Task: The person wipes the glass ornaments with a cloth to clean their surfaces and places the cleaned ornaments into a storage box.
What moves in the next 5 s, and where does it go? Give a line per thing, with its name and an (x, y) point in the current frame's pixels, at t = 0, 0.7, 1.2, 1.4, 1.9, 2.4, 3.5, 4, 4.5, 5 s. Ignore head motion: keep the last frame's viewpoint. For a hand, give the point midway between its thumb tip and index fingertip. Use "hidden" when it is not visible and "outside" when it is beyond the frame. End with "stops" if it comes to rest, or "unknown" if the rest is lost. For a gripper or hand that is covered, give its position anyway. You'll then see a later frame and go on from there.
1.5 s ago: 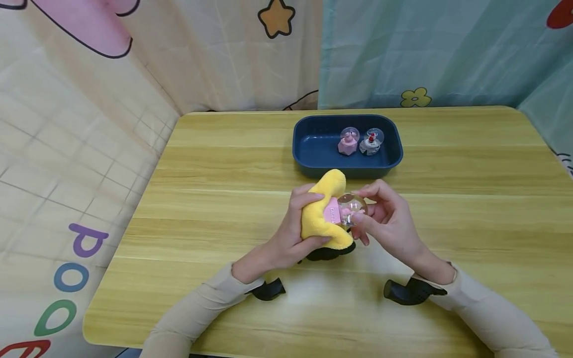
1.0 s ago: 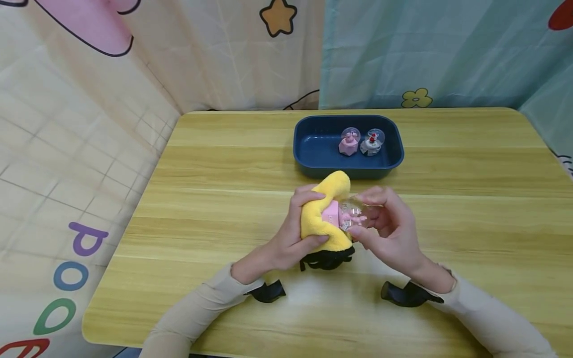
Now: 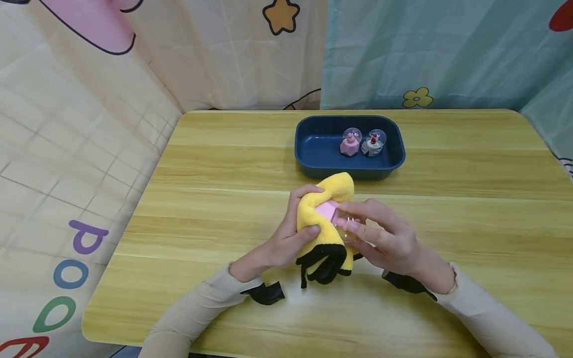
yellow cloth with black trim: (323, 227) (323, 225) (324, 222) (325, 218) (327, 214) (328, 213) (324, 230) stops
glass globe ornament with pink base: (339, 219) (338, 217) (343, 216) (345, 214) (347, 210) (347, 209) (342, 220) stops
left hand: (319, 206) (317, 204) (319, 212) (324, 215) (329, 217) (330, 216) (323, 210) (323, 207) (323, 210) (324, 216)
right hand: (344, 239) (346, 238) (351, 227) (352, 219) (350, 206) (348, 204) (350, 238) (347, 240) (345, 235) (351, 235)

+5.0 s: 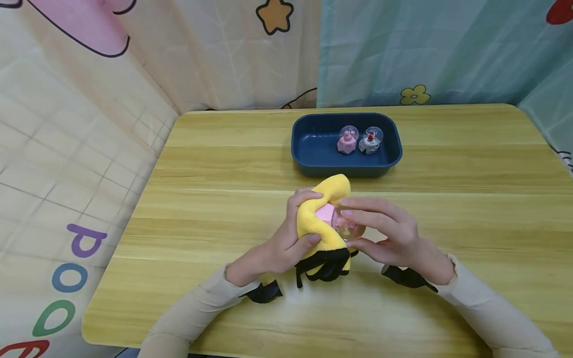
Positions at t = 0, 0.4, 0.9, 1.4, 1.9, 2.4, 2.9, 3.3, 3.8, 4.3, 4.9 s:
yellow cloth with black trim: (321, 226) (320, 222) (324, 217) (326, 213) (323, 214) (319, 226) (316, 229) (317, 230) (317, 230) (317, 225) (321, 219)
left hand: (319, 215) (319, 219) (326, 221) (327, 220) (325, 221) (321, 227) (318, 221) (317, 218) (317, 214) (319, 215) (324, 220)
right hand: (346, 234) (345, 226) (344, 209) (344, 204) (343, 210) (343, 231) (336, 245) (336, 244) (336, 242) (336, 238) (343, 219)

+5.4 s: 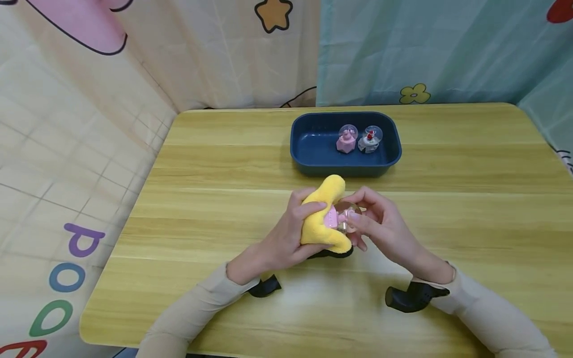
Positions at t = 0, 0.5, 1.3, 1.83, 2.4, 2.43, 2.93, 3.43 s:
yellow cloth with black trim: (323, 217) (324, 215) (321, 230) (320, 243) (321, 240) (321, 240) (319, 234) (299, 227)
glass globe ornament with pink base: (344, 219) (344, 217) (342, 230) (338, 236) (336, 227) (337, 227) (338, 216) (339, 195)
left hand: (326, 226) (327, 224) (322, 231) (318, 224) (318, 208) (318, 208) (313, 197) (279, 193)
right hand: (343, 213) (343, 211) (344, 232) (341, 250) (338, 244) (338, 243) (337, 228) (342, 192)

